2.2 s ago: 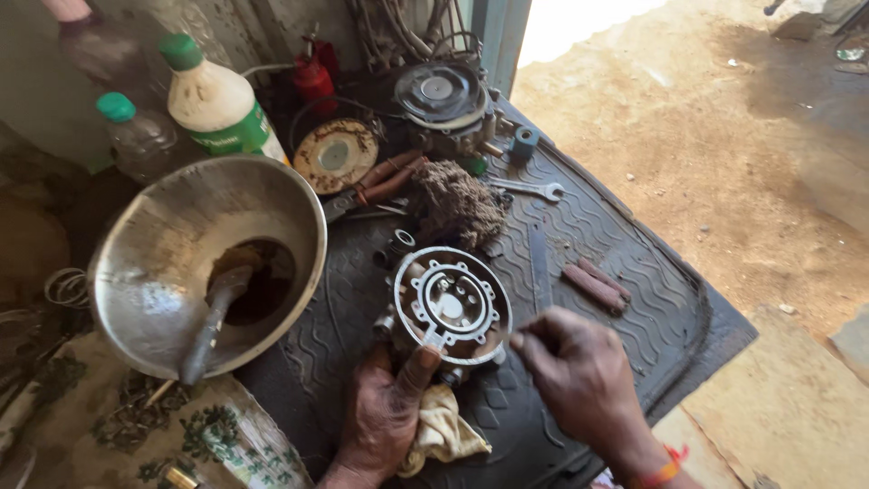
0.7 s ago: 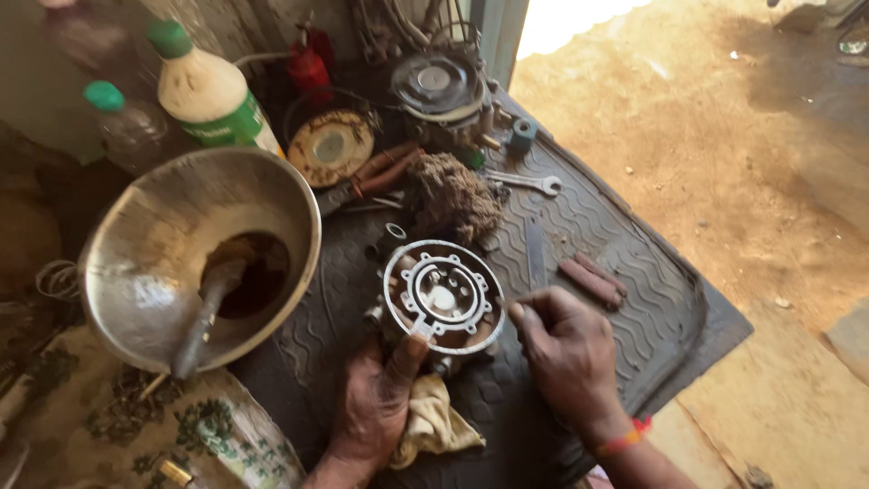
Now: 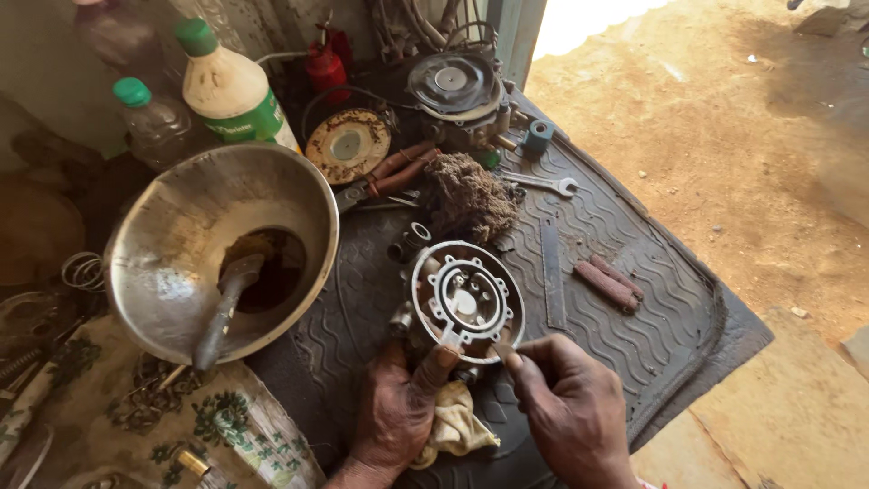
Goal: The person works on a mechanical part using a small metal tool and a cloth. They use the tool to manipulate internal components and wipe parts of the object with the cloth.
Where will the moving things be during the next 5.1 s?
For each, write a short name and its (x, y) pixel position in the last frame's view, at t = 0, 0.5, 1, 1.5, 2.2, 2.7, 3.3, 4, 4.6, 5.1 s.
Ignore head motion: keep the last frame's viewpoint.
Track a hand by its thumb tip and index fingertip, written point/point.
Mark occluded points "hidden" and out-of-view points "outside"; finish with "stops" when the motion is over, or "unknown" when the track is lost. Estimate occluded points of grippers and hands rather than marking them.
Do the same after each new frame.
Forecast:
round metal housing: (467, 302) (466, 305) (462, 306) (466, 305) (464, 304) (471, 314) (452, 304) (449, 301) (451, 301) (467, 308)
small metal scraper blade: (504, 350) (500, 359) (489, 373) (493, 369) (526, 328) (527, 353) (518, 279) (506, 273) (520, 309) (521, 344)
left hand: (448, 351)/(449, 336) (452, 356)/(448, 339) (453, 357)/(448, 333) (454, 360)/(451, 336) (450, 367)/(446, 347) (448, 355)/(445, 336) (432, 339)/(416, 304) (428, 338)/(418, 307) (439, 347)/(425, 312) (452, 353)/(431, 314)
right hand: (506, 355)/(509, 367) (510, 367)/(515, 365) (502, 378)/(507, 376) (506, 378)/(513, 372) (534, 337)/(541, 338) (534, 356)/(541, 355) (537, 286)/(531, 282) (515, 286)/(512, 280) (532, 325)/(529, 323) (527, 339)/(527, 333)

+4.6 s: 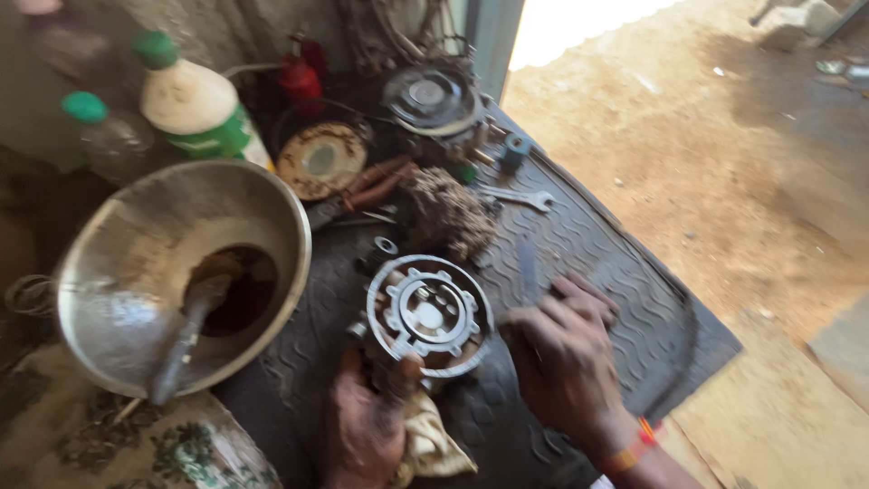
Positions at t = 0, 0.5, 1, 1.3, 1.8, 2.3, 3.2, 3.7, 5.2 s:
round metal housing: (429, 315) (445, 322) (438, 321) (442, 322) (445, 321) (452, 339) (449, 313) stops
pale yellow cloth: (429, 439) (444, 446) (438, 448) (441, 448) (442, 446) (385, 464) (440, 455) (447, 447) (443, 445)
small metal scraper blade: (498, 323) (499, 359) (500, 346) (505, 344) (505, 358) (539, 378) (510, 319) (506, 341) (470, 369)
left hand: (416, 363)/(403, 325) (429, 369)/(410, 328) (433, 376)/(414, 335) (437, 376)/(415, 334) (437, 381)/(412, 337) (394, 374)/(417, 366) (431, 388)/(421, 338) (434, 380)/(419, 339) (444, 390)/(422, 350)
right hand: (511, 339)/(507, 337) (505, 354)/(505, 348) (512, 362)/(513, 362) (512, 358)/(510, 357) (512, 367)/(508, 361) (542, 350)/(532, 349) (521, 325)/(522, 320) (514, 335)/(513, 332) (495, 380)/(490, 368)

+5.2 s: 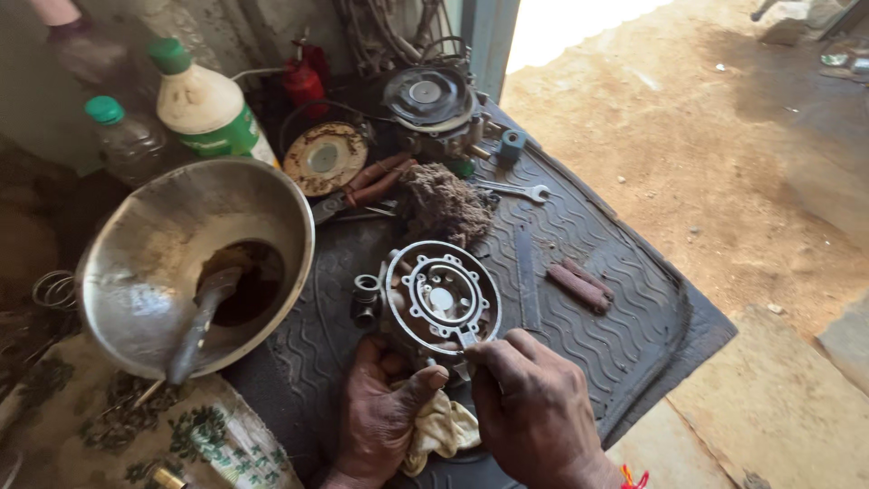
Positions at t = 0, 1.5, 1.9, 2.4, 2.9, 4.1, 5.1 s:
round metal housing: (443, 297) (426, 305) (427, 304) (427, 306) (425, 302) (424, 309) (426, 312)
pale yellow cloth: (441, 429) (419, 412) (424, 406) (426, 410) (418, 402) (420, 402) (417, 417)
small metal scraper blade: (464, 353) (480, 294) (461, 306) (461, 324) (457, 323) hidden hidden
left hand: (441, 376)/(420, 339) (398, 351)/(390, 306) (396, 349)/(389, 308) (399, 349)/(397, 321) (390, 344)/(389, 313) (395, 340)/(398, 317) (356, 330)/(384, 317)
right hand: (489, 363)/(483, 352) (495, 300)/(489, 293) (471, 305)/(462, 298) (477, 330)/(473, 326) (466, 328)/(460, 314) (389, 270)/(382, 266) (413, 329)/(409, 322)

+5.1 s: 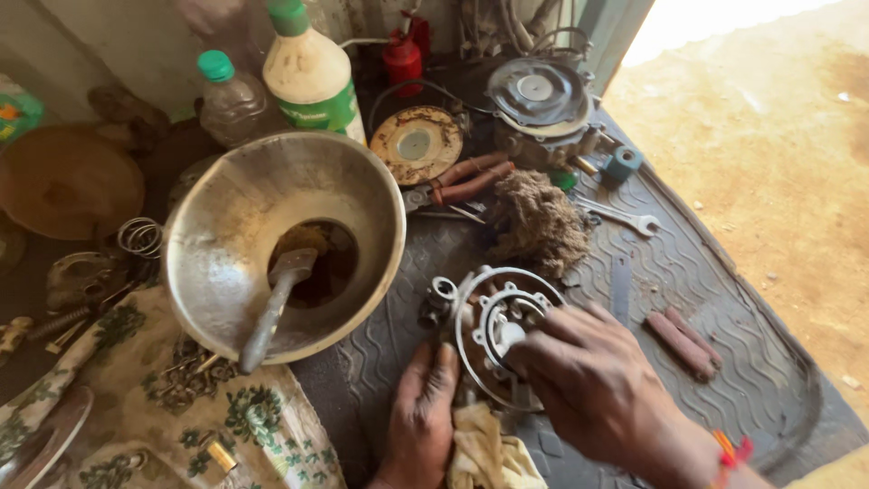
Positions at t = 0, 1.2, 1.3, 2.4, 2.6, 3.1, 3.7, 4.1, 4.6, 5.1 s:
round metal housing: (511, 337) (512, 332) (512, 336) (510, 332) (509, 332) (507, 334) (509, 327) (504, 335) (533, 355) (529, 356)
pale yellow cloth: (486, 452) (482, 450) (486, 454) (484, 436) (485, 436) (482, 437) (483, 432) (485, 436) (472, 437) (474, 442)
small metal scraper blade: hidden (538, 355) hidden hidden hidden hidden hidden (580, 294) (567, 319) (577, 322)
left hand: (435, 344)/(459, 330) (436, 339)/(467, 332) (436, 340)/(468, 331) (437, 346)/(461, 340) (444, 344)/(462, 349) (444, 343)/(464, 342) (446, 342)/(465, 335) (473, 356)/(472, 313) (480, 331)/(496, 341) (470, 333)/(487, 345)
right hand: (512, 367)/(510, 359) (549, 379)/(547, 380) (533, 363)/(532, 364) (520, 277)/(519, 279) (524, 277)/(522, 275) (517, 278)/(510, 283) (522, 271)/(517, 270) (597, 303)/(593, 296) (584, 324)/(578, 316) (591, 334)/(591, 333)

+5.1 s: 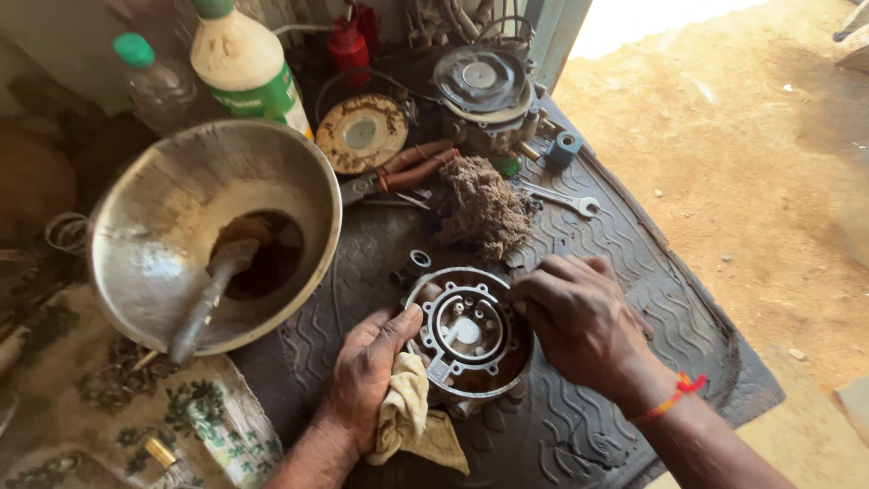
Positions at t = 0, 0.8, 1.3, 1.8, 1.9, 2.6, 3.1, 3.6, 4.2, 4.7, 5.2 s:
round metal housing: (467, 333) (467, 344) (466, 345) (467, 351) (462, 342) (448, 335) (444, 326) stops
pale yellow cloth: (413, 418) (414, 431) (414, 432) (417, 438) (413, 431) (418, 437) (416, 429) (421, 431) (417, 422) stops
small metal scraper blade: (508, 296) (511, 357) (497, 383) (494, 405) (500, 393) (503, 344) (496, 344) (499, 359) (490, 349) (493, 358) (494, 358)
left hand: (406, 313)/(428, 325) (409, 323)/(431, 331) (409, 325)/(434, 331) (411, 329)/(430, 337) (409, 332)/(427, 337) (391, 340)/(406, 315) (385, 338)/(402, 314) (389, 335)/(403, 312) (387, 338)/(402, 322) stops
right hand: (520, 306)/(521, 306) (514, 350)/(507, 354) (510, 376)/(495, 390) (512, 384)/(505, 391) (517, 389)/(507, 394) (512, 351)/(511, 346) (503, 354)/(508, 349) (504, 367)/(509, 363) stops

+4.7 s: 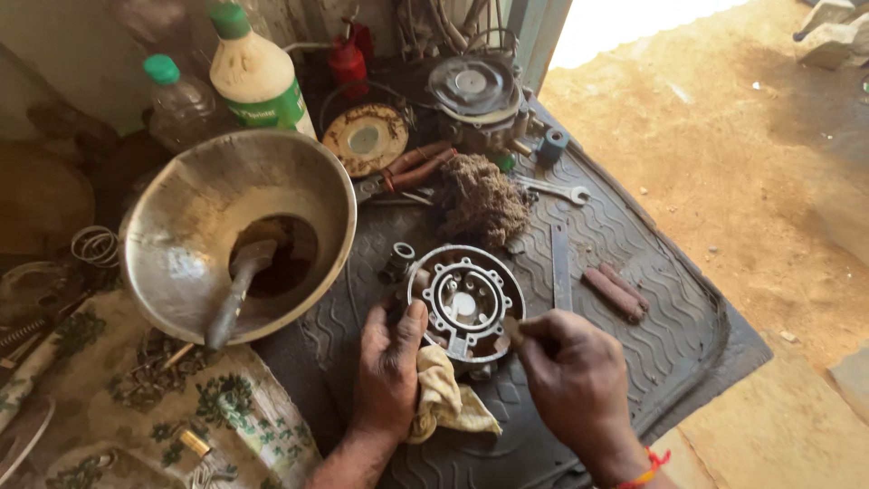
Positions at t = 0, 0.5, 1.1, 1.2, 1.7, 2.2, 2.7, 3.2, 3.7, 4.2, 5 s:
small metal scraper blade: (512, 329) (512, 329) (510, 331) (510, 350) (515, 336) (511, 335) (515, 298) (510, 339) (506, 345) (491, 349) (510, 352)
right hand: (518, 339)/(522, 337) (521, 340)/(523, 336) (519, 337)/(526, 338) (516, 348)/(519, 346) (522, 335)/(527, 334) (517, 332)/(524, 334) (522, 310)/(527, 312) (518, 335)/(521, 334) (509, 339)/(515, 346) (496, 355)/(496, 347) (521, 359)/(526, 353)

